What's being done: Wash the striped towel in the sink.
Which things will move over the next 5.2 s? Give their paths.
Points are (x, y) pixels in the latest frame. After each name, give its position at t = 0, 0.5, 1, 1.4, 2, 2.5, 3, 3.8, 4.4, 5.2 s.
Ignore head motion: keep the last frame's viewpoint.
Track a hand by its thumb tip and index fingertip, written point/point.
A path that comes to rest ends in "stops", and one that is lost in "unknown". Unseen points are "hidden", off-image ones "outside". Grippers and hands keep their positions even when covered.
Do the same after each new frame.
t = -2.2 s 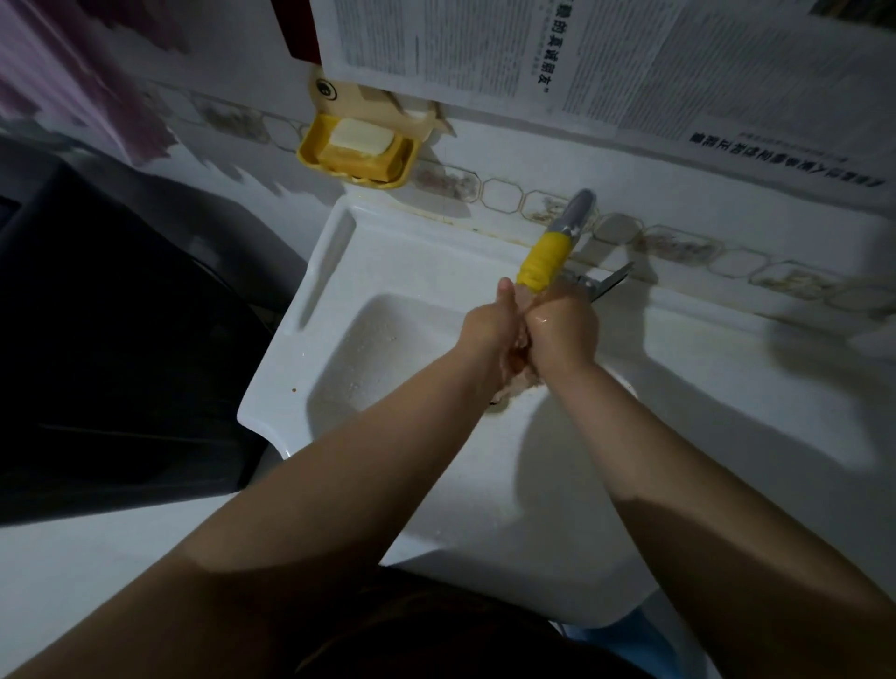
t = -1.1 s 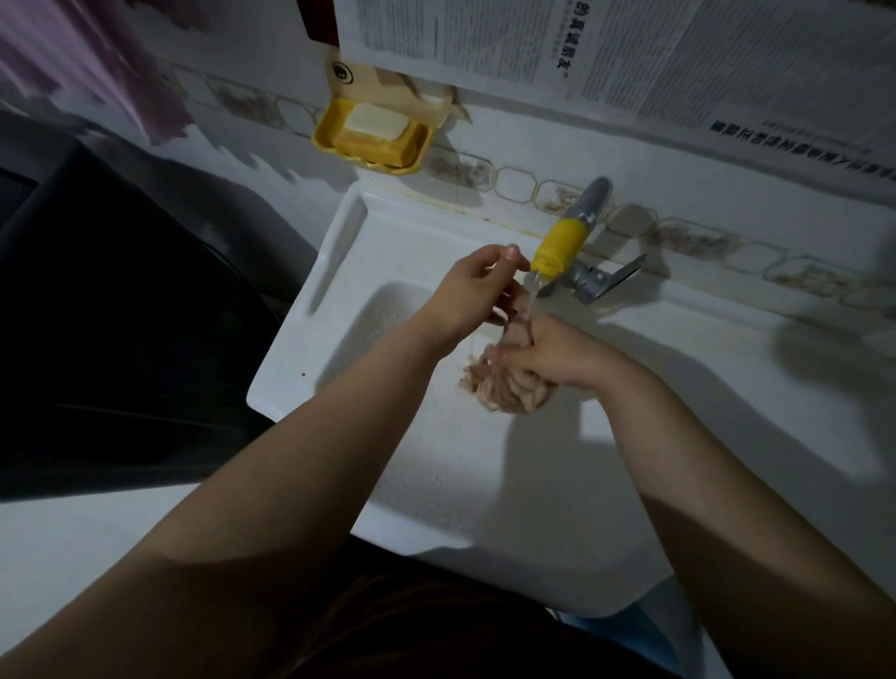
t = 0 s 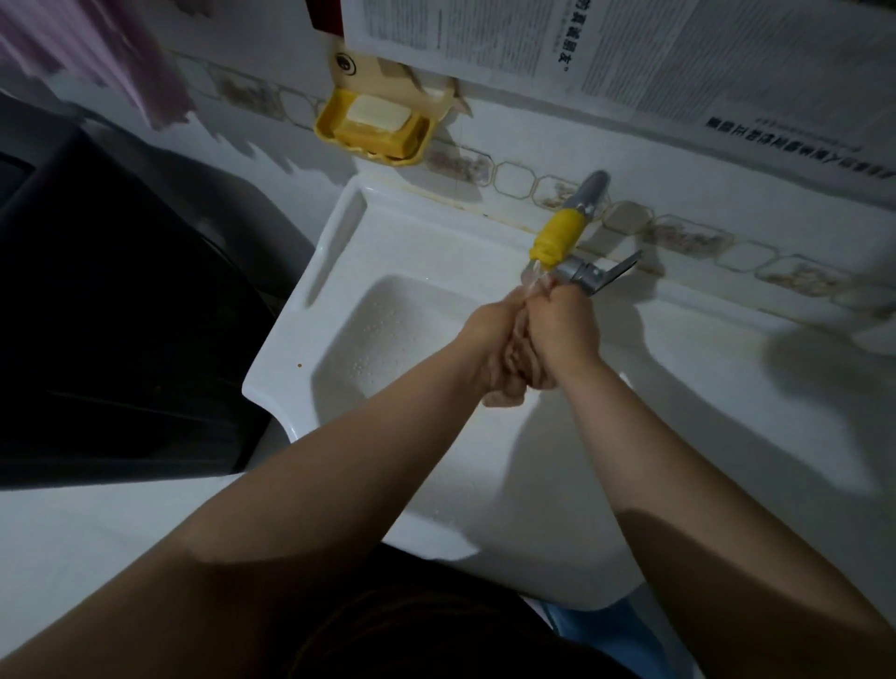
wet beige towel with orange stripes: (518, 358) (484, 357) (503, 315) (508, 373) (483, 316) (513, 319) (518, 354) (471, 416) (490, 337) (486, 344)
left hand: (535, 292)/(551, 323) (524, 268)/(487, 307) (479, 264)/(491, 300) (503, 270)/(525, 309) (476, 244)/(489, 305) (485, 316)/(469, 334) (519, 285)/(528, 318) (461, 424)/(455, 429) (448, 331)/(455, 352) (523, 316)/(507, 312)
right hand: (537, 269)/(530, 294) (504, 353)/(509, 367) (543, 243)/(524, 269) (520, 256)/(512, 292) (514, 333)/(517, 323) (560, 290)/(550, 292) (529, 269)/(522, 298) (490, 401)/(490, 381) (532, 295)/(522, 320) (506, 281)/(494, 304)

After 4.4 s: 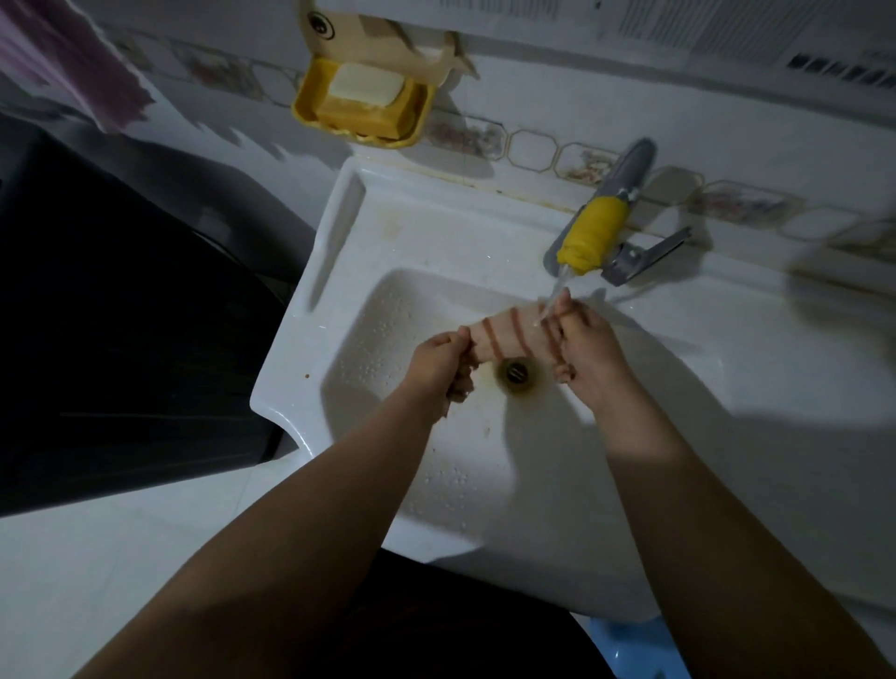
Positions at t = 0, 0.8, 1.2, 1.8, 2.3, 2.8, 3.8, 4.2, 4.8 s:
wet beige towel with orange stripes: (511, 336) (507, 346) (510, 337) (534, 307) (548, 351) (523, 303) (520, 350) (547, 402) (505, 352)
left hand: (464, 331)/(473, 355) (548, 313)/(530, 306) (520, 284)/(536, 291) (465, 284)/(483, 303) (545, 276)/(557, 296) (483, 259)/(506, 307) (503, 317)/(514, 343) (534, 301)/(545, 328) (484, 333)/(491, 335)
right hand: (557, 286)/(547, 316) (527, 274)/(514, 300) (515, 262)/(505, 299) (584, 270)/(568, 287) (560, 248)/(549, 269) (582, 244)/(559, 285) (577, 269)/(563, 291) unknown

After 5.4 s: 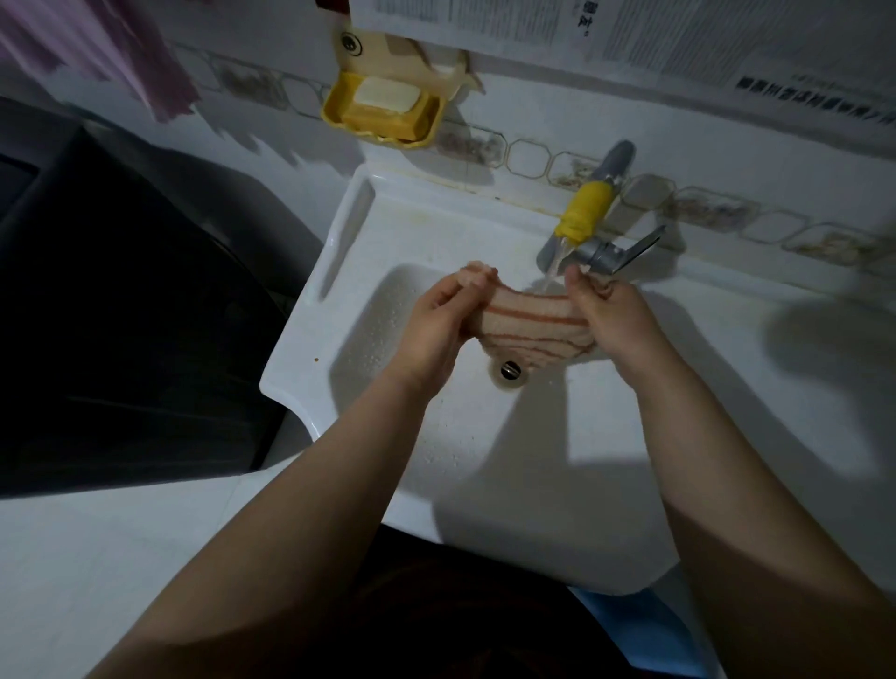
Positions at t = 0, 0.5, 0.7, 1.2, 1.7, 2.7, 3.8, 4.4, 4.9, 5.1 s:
wet beige towel with orange stripes: (532, 325) (554, 348) (565, 344) (526, 324) (505, 373) (527, 277) (553, 337) (509, 330) (564, 343) (574, 347)
left hand: (485, 282)/(498, 282) (522, 310)/(535, 310) (545, 309)/(557, 303) (480, 257)/(499, 262) (526, 258)/(505, 251) (460, 196)/(464, 213) (553, 269)/(563, 300) (517, 264)/(530, 284) (548, 343)/(545, 349) (540, 365)/(508, 318)
right hand: (563, 261)/(558, 299) (614, 257)/(593, 270) (620, 256)/(592, 270) (565, 258)/(559, 287) (528, 224)/(512, 269) (528, 305)/(530, 291) (552, 245)/(549, 272) (520, 253)/(512, 288) (571, 259)/(627, 247) (541, 277)/(552, 255)

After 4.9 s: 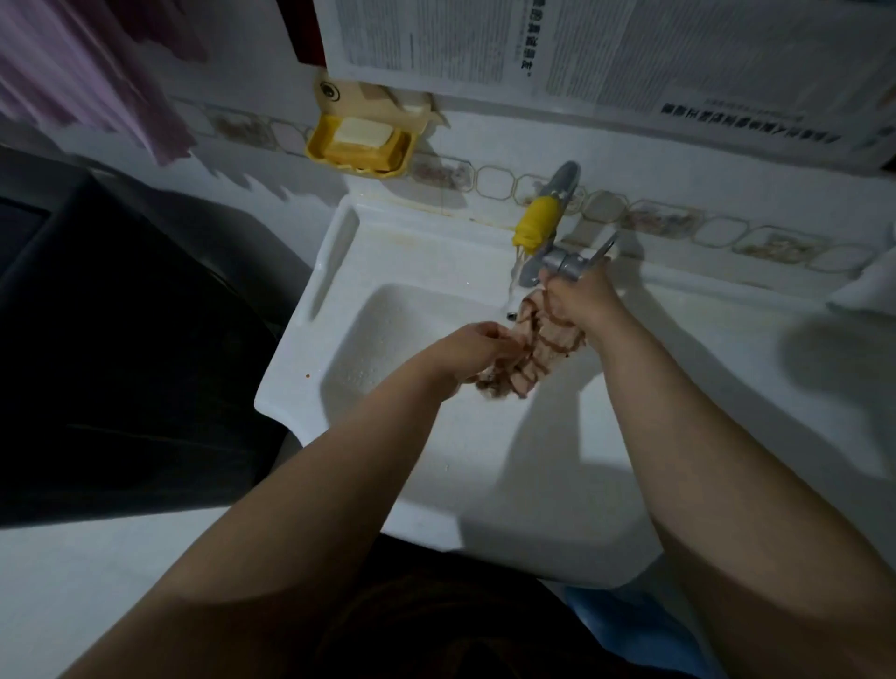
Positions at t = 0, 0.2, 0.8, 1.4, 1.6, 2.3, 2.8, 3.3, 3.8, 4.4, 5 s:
wet beige towel with orange stripes: (536, 346) (544, 348) (545, 302) (489, 325) (491, 327) (388, 336) (406, 349) (431, 317) (439, 318) (415, 377) (463, 350)
left hand: (519, 345)/(517, 352) (513, 365)/(483, 326) (505, 318)/(493, 318) (452, 243)/(463, 262) (422, 245)/(432, 254) (395, 264)/(424, 293) (407, 392)/(411, 375) (436, 298)/(435, 279) (426, 307)/(420, 304) (475, 397)/(436, 404) (462, 400)/(468, 379)
right hand: (537, 268)/(589, 257) (508, 285)/(519, 266) (542, 255)/(602, 226) (466, 353)/(472, 346) (482, 355)/(486, 345) (389, 389)/(391, 313) (451, 336)/(426, 295) (404, 339)/(424, 336) (420, 335)/(421, 319) (421, 326)/(420, 307) (489, 342)/(473, 312)

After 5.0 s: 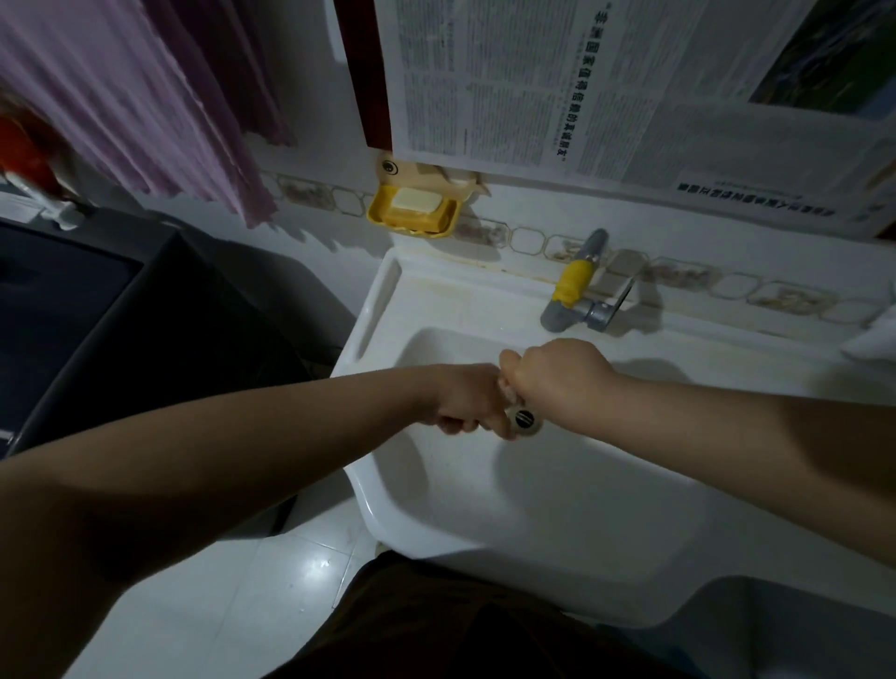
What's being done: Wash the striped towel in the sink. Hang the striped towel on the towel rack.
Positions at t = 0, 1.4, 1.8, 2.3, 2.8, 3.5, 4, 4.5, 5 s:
wet beige towel with orange stripes: (507, 391) (503, 393) (454, 372) (210, 302) (1, 221) outside outside outside outside
left hand: (507, 435)/(511, 417) (516, 354)/(531, 334) (445, 356)/(455, 319) (208, 270)/(213, 291) outside outside outside outside outside
right hand: (529, 383)/(515, 356) (477, 404)/(517, 396) (428, 343)/(443, 360) (207, 247)/(191, 245) outside/(12, 99) outside outside/(15, 148) outside outside

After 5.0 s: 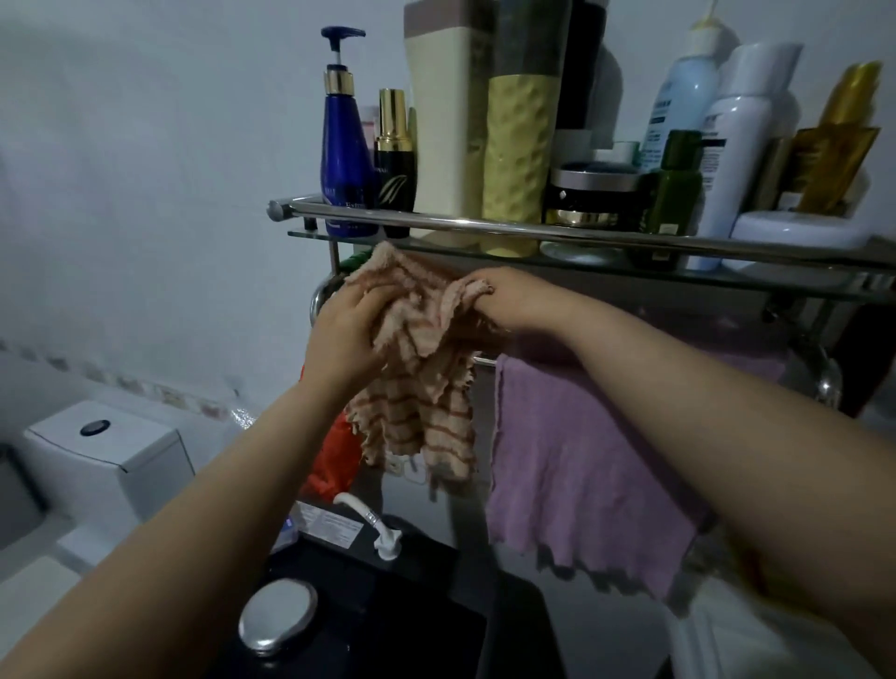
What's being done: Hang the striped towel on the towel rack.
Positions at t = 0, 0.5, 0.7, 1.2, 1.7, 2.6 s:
wet beige towel with orange stripes: (423, 311) (429, 308) (441, 318) (447, 324) (459, 315) (438, 310)
left hand: (398, 322)/(396, 288) (369, 296)/(381, 285) (406, 308)/(415, 276) (440, 265)/(426, 262) (438, 278)/(436, 264) (409, 312)/(399, 318)
right hand: (472, 297)/(455, 300) (503, 290)/(504, 296) (475, 317)/(462, 278) (478, 278)/(496, 282) (428, 351)/(444, 333) (472, 318)/(479, 301)

